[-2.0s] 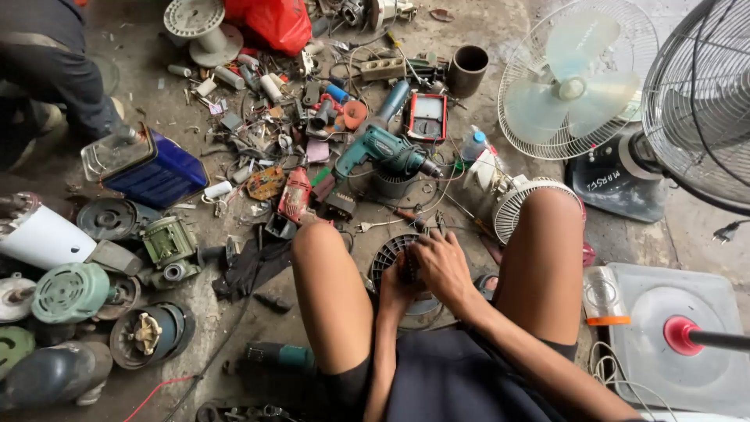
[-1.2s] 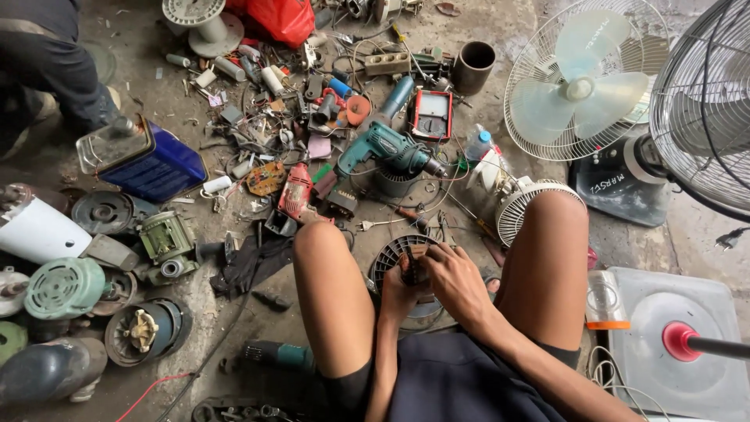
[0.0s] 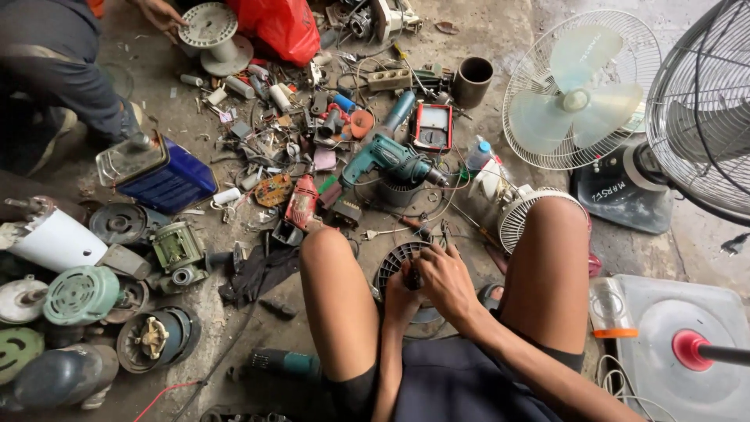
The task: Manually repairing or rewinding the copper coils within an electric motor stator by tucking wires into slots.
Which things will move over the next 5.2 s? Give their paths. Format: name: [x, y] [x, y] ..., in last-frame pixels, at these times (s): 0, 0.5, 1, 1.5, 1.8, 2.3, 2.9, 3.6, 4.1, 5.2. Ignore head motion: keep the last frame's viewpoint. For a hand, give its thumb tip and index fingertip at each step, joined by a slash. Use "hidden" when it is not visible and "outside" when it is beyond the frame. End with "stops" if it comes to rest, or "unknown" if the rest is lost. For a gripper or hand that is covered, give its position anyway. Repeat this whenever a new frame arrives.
right hand: [424, 273]/[418, 266] [428, 265]/[421, 262] [432, 270]/[423, 265] [427, 271]/[420, 269] [434, 276]/[421, 273] [427, 262]/[422, 262] [428, 268]/[420, 261] [424, 256]/[422, 258] [425, 289]/[421, 276] [421, 275]/[416, 267]

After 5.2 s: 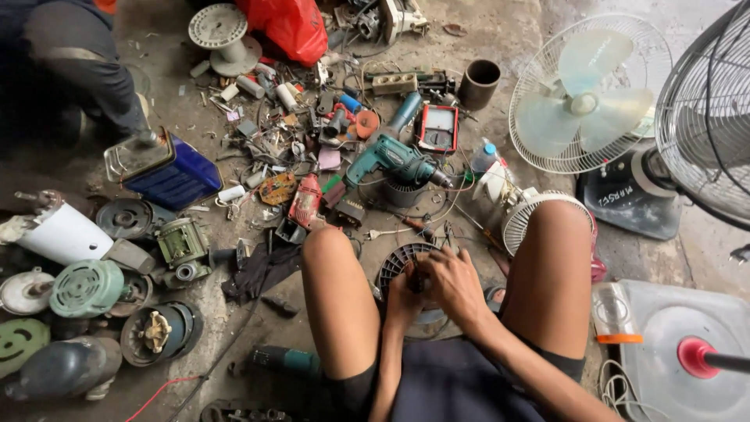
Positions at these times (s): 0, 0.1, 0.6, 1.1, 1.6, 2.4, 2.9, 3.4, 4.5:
motor stator with copper coils: [421, 277] [420, 274] [421, 275] [416, 275] [416, 278] [416, 279] [419, 273] [419, 278] [429, 294]
left hand: [433, 282]/[424, 284] [433, 286]/[425, 284] [438, 291]/[426, 287] [434, 290]/[424, 285] [432, 291]/[420, 291] [437, 287]/[425, 287] [437, 288]/[425, 284] [432, 289]/[423, 288] [398, 282]/[423, 292]
right hand: [426, 279]/[422, 271] [426, 267]/[422, 260] [426, 276]/[425, 278] [420, 262]/[418, 261] [423, 271]/[414, 269] [426, 277]/[417, 272] [427, 260]/[420, 262] [428, 269]/[418, 269] [439, 278]/[445, 267]

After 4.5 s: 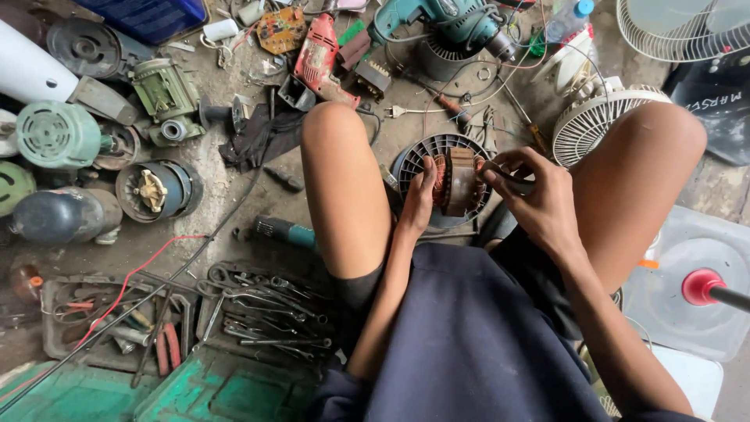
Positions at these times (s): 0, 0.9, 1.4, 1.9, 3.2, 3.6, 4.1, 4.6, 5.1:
motor stator with copper coils: [458, 182] [456, 170] [454, 175] [451, 171] [452, 170] [452, 170] [459, 164] stops
small piece of brown sandpaper: [509, 179] [486, 151] [485, 159] [471, 135] hidden hidden hidden hidden hidden
left hand: [426, 164]/[450, 176] [468, 193]/[457, 181] [486, 187]/[474, 162] [482, 191]/[453, 181] [470, 196]/[454, 176] [461, 186]/[453, 176] [457, 173]/[454, 174] [471, 178]/[461, 170] [451, 173]/[459, 174]
right hand: [483, 179]/[494, 165] [465, 147]/[486, 151] [465, 160]/[483, 167] [454, 146]/[468, 145] [449, 135]/[456, 106] [458, 146]/[476, 146] [454, 178]/[473, 174] [463, 148]/[478, 145] [456, 183]/[472, 179]

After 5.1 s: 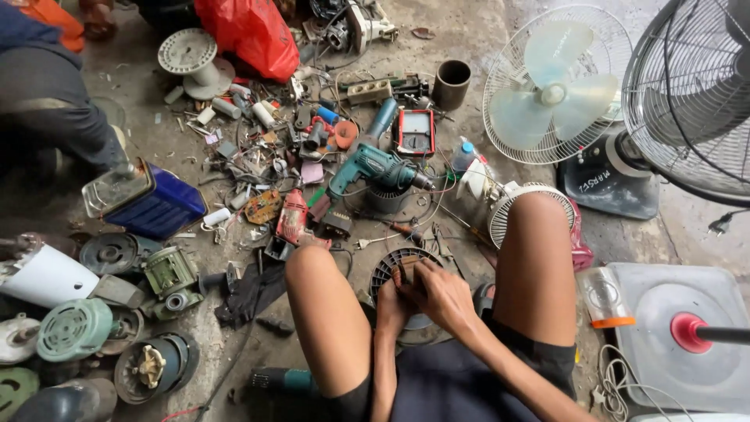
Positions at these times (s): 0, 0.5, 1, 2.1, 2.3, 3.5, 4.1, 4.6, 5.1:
small piece of brown sandpaper: hidden hidden hidden hidden hidden [426, 265] [416, 253] [426, 264] [420, 258]
left hand: [409, 288]/[416, 288] [412, 291]/[410, 288] [415, 287]/[412, 288] [416, 289]/[414, 290] [426, 295]/[417, 284] [424, 297]/[414, 288] [426, 295]/[413, 293] [421, 285]/[413, 289] [426, 289]/[415, 282]
right hand: [410, 291]/[421, 285] [413, 281]/[420, 270] [408, 281]/[422, 274] [405, 287]/[424, 283] [402, 268]/[418, 267] [410, 277]/[424, 274] [402, 261]/[414, 259] [411, 274]/[423, 272] [406, 264]/[420, 264]

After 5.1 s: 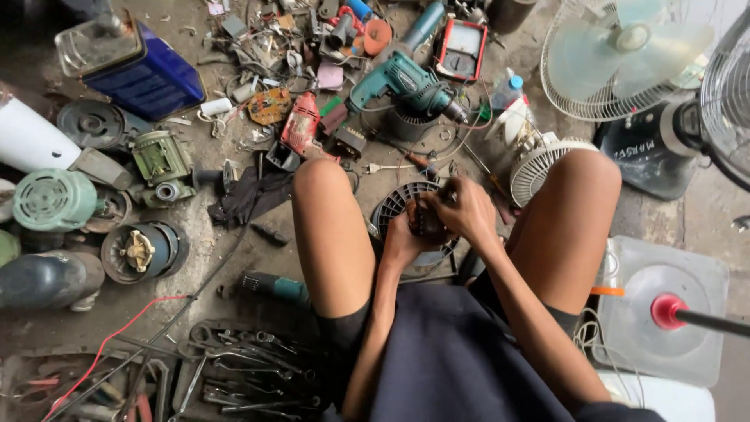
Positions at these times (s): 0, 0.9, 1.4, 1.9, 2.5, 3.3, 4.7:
small piece of brown sandpaper: [446, 193] [448, 198] [449, 206] [439, 187] hidden hidden [475, 211]
left hand: [448, 229]/[436, 218] [444, 246]/[431, 231] [443, 241]/[431, 231] [442, 234]/[429, 228] [443, 238]/[427, 231] [447, 235]/[430, 224] [457, 241]/[439, 224]
right hand: [430, 197]/[444, 200] [431, 207]/[443, 207] [433, 213]/[446, 210] [427, 196]/[438, 196] [426, 206]/[439, 205] [422, 199]/[434, 198] [445, 210]/[452, 210]

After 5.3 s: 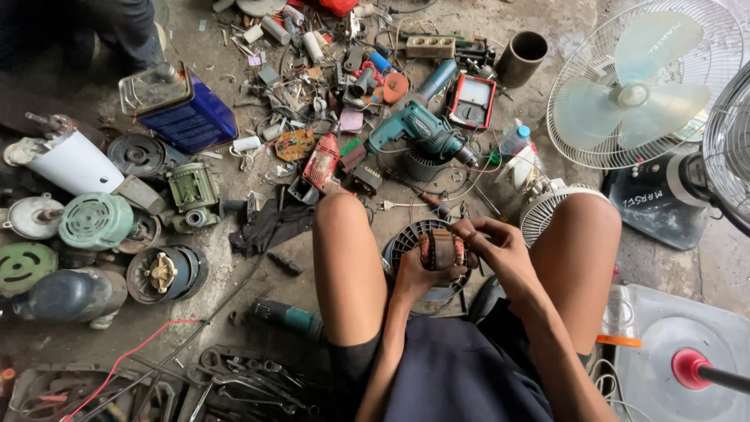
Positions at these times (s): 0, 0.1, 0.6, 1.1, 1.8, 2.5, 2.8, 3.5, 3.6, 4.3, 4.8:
small piece of brown sandpaper: [473, 231] [468, 228] [484, 221] [491, 217] [490, 214] [477, 242] [475, 244] [470, 241] [469, 242] [481, 223] [451, 244]
left hand: [467, 271]/[449, 256] [467, 272]/[448, 256] [471, 274]/[452, 253] [468, 272]/[449, 254] [466, 274]/[447, 254] [463, 275]/[446, 256] [464, 275]/[446, 255] [463, 271]/[445, 255] [461, 270]/[439, 252] [438, 270]/[401, 245] [458, 262]/[453, 255]
right hand: [461, 232]/[455, 230] [467, 227]/[458, 222] [498, 234]/[481, 207] [496, 230]/[490, 208] [514, 207]/[490, 213] [463, 242]/[462, 236] [462, 240]/[462, 248] [456, 240]/[468, 257] [455, 239]/[458, 247] [476, 221]/[494, 248] [445, 248]/[456, 260]

